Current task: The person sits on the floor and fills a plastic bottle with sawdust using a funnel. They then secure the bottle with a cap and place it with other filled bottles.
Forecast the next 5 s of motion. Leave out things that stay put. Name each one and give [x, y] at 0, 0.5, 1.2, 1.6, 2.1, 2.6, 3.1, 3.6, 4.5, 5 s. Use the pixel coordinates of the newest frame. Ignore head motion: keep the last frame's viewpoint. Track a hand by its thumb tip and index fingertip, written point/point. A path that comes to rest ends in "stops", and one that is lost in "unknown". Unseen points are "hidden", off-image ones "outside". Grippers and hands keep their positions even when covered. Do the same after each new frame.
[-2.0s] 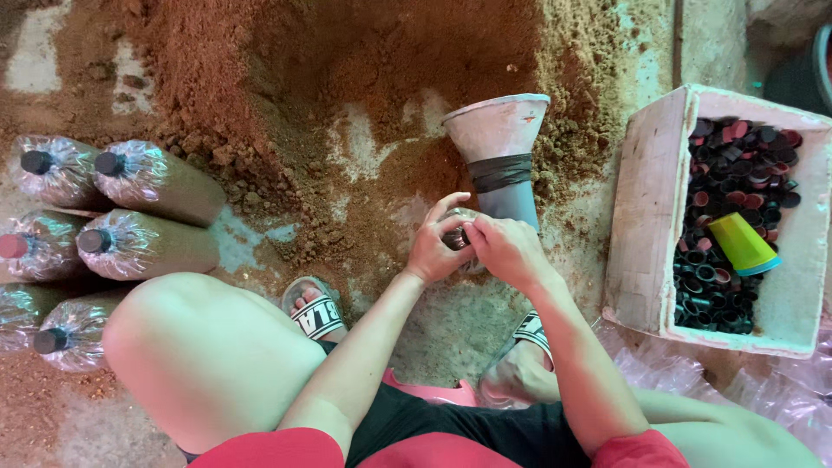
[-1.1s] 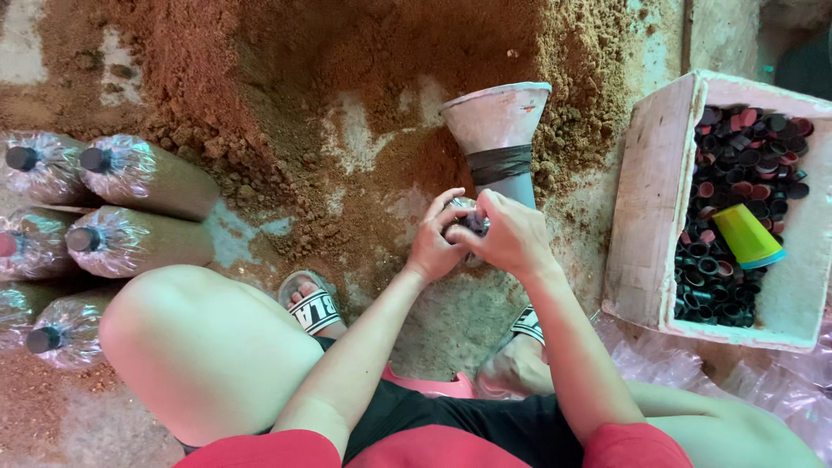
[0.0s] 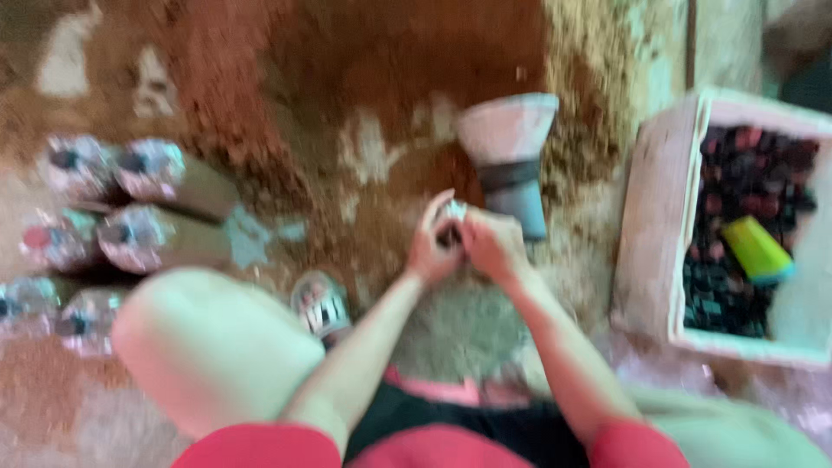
sawdust-filled plastic bag: [451, 227] [453, 236] [453, 233] [469, 239] [470, 237] [465, 235] [465, 237] [461, 235] stops
left hand: [466, 242]/[460, 200] [475, 253]/[467, 224] stops
right hand: [457, 221]/[474, 237] [457, 227]/[479, 244] [454, 224]/[481, 239] [485, 231]/[486, 217] [488, 234]/[483, 225] [478, 239]/[478, 233] [483, 225]/[480, 218] [476, 229]/[473, 228] [464, 235]/[460, 225] [454, 235]/[456, 221]

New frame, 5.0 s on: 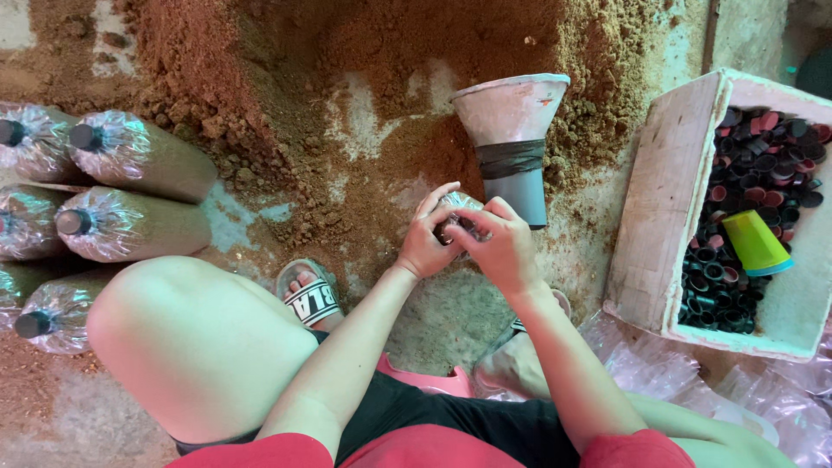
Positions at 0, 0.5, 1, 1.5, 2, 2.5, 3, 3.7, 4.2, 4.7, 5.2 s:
sawdust-filled plastic bag: [456, 218] [457, 221] [462, 220] [469, 218] [462, 228] [467, 229] [473, 227] [470, 227] [468, 228] [466, 224] [458, 226]
black cap: hidden hidden hidden hidden hidden hidden hidden [735, 138] [472, 219] [471, 222] hidden
left hand: [468, 236]/[469, 213] [461, 240]/[472, 207] [450, 215]/[466, 194] [479, 230]/[476, 204] [467, 230]/[467, 212] [463, 230]/[461, 216] [463, 233]/[457, 219] [476, 233]/[472, 218] [482, 235]/[472, 208] [480, 231]/[474, 204] [463, 220]/[437, 172]
right hand: [452, 226]/[454, 211] [453, 231]/[466, 213] [473, 228]/[478, 221] [485, 226]/[484, 224] [510, 229]/[507, 218] [715, 234]/[713, 228] [700, 195]/[701, 191] [726, 161]/[722, 154] [474, 218]/[471, 204] [467, 223]/[478, 210] [463, 216]/[476, 195]

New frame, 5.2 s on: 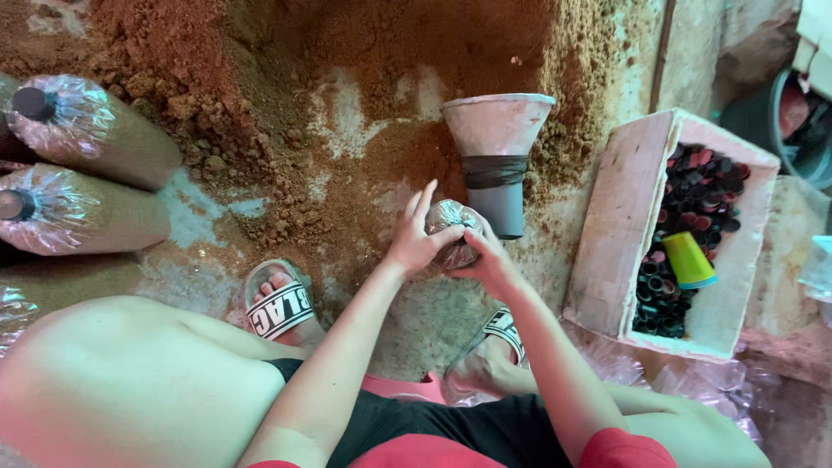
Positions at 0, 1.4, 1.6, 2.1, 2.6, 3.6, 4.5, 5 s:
sawdust-filled plastic bag: [454, 235] [439, 240] [421, 229] [210, 230] outside outside outside outside
black cap: hidden [449, 235] [435, 221] [214, 211] hidden outside outside hidden
left hand: [462, 231]/[435, 181] [436, 232]/[415, 205] [422, 221]/[392, 194] [226, 238]/[174, 198] unknown
right hand: [462, 226]/[470, 206] [466, 222]/[454, 216] [453, 201]/[435, 196] [263, 158]/[245, 172] unknown

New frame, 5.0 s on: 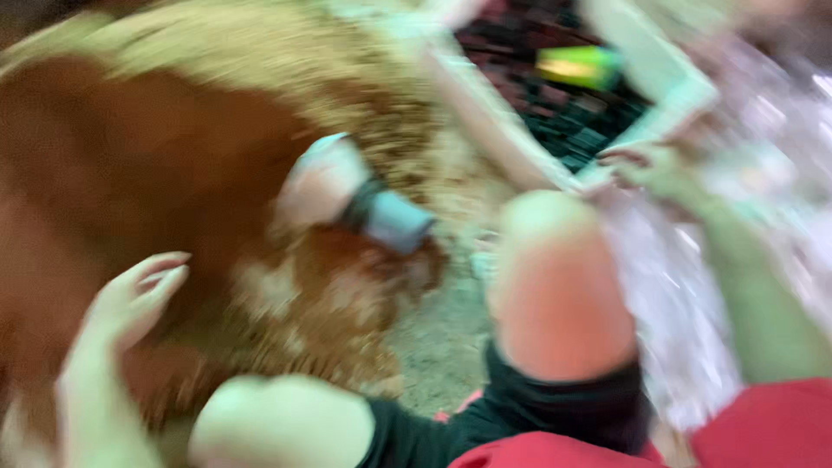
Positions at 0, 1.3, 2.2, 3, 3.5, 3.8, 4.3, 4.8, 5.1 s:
empty clear plastic bag: hidden [248, 30] [194, 213] [199, 216] [221, 193] [228, 192] [238, 210] [240, 200] [239, 213]
left hand: [175, 277]/[181, 263] [248, 225]/[248, 207] [212, 223]/[200, 216] [165, 190]/[177, 208] [186, 214]/[191, 192] [186, 214]/[205, 197] [201, 223]/[215, 207] [202, 220]/[219, 196] [201, 229]/[212, 210]
right hand: [334, 393]/[334, 391] [293, 52]/[308, 45] [206, 200]/[211, 206] [202, 200]/[202, 189] [232, 153]/[217, 138] [245, 153]/[232, 142] [249, 177]/[238, 181] [261, 168]/[258, 166] [289, 149]/[275, 136]

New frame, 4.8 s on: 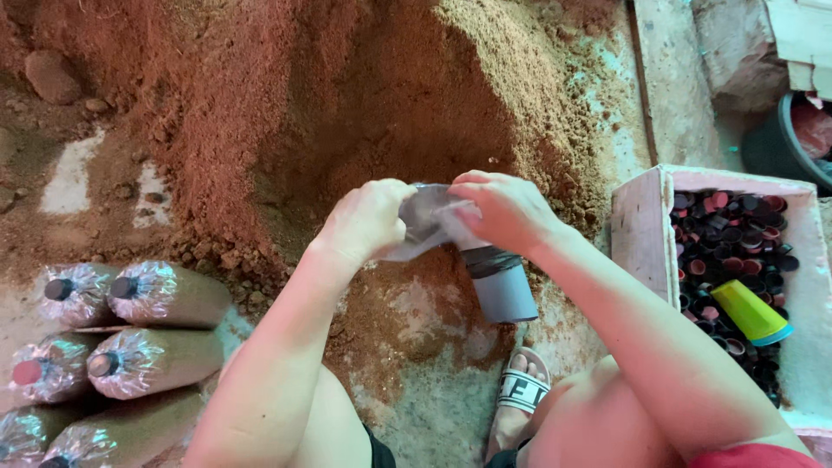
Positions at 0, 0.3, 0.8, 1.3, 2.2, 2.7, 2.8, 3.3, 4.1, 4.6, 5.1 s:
funnel with taped pipe spout: [491, 257] [491, 257] [491, 257] [480, 247] [456, 216] [458, 218] [457, 218] [438, 227] [438, 231] [428, 244] [431, 229]
empty clear plastic bag: [422, 221] [410, 228] [414, 275] [409, 326] [434, 345] [450, 395] [428, 386] [428, 391] [425, 383] [429, 402] [428, 389]
left hand: [388, 220]/[410, 206] [373, 220]/[390, 208] [387, 262]/[396, 253] [395, 302]/[395, 289] [415, 335]/[415, 336] [418, 333]/[417, 337] [410, 334]/[409, 333] [428, 325]/[430, 322] [406, 306]/[406, 304] [387, 288]/[377, 285] [397, 307]/[388, 287]
right hand: [459, 207]/[454, 200] [489, 205]/[482, 182] [486, 247]/[483, 215] [468, 302]/[514, 283] [469, 234]/[459, 257] [478, 235]/[460, 263] [477, 234]/[460, 263] [442, 248]/[453, 266] [436, 255]/[445, 277] [414, 278]/[436, 282] [444, 265]/[448, 272]

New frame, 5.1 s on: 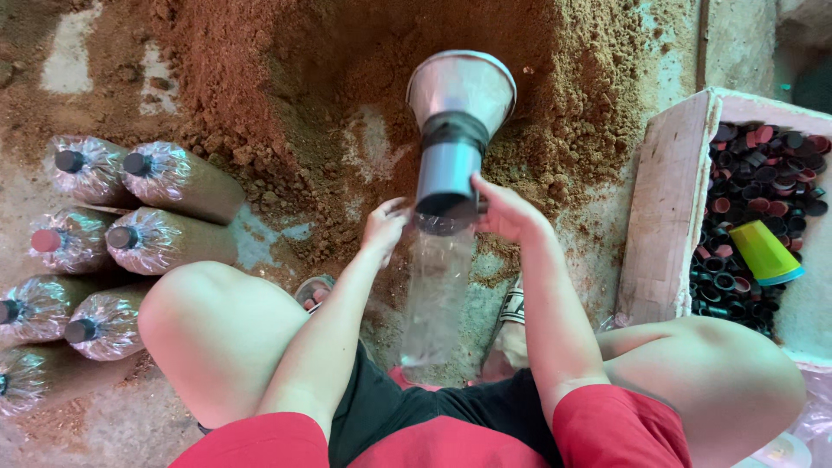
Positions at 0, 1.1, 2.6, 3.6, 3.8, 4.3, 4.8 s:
left hand: [410, 215]/[402, 196] [410, 194]/[418, 212] [413, 195]/[418, 207] [420, 191]/[421, 203] [417, 191]/[419, 203] [434, 190]/[424, 203] [439, 177]/[428, 204]
right hand: [465, 171]/[466, 183] [460, 184]/[464, 199] [465, 213]/[463, 214] [463, 207]/[465, 212] [465, 203]/[464, 209] [464, 202]/[463, 207] [472, 182]/[467, 195]

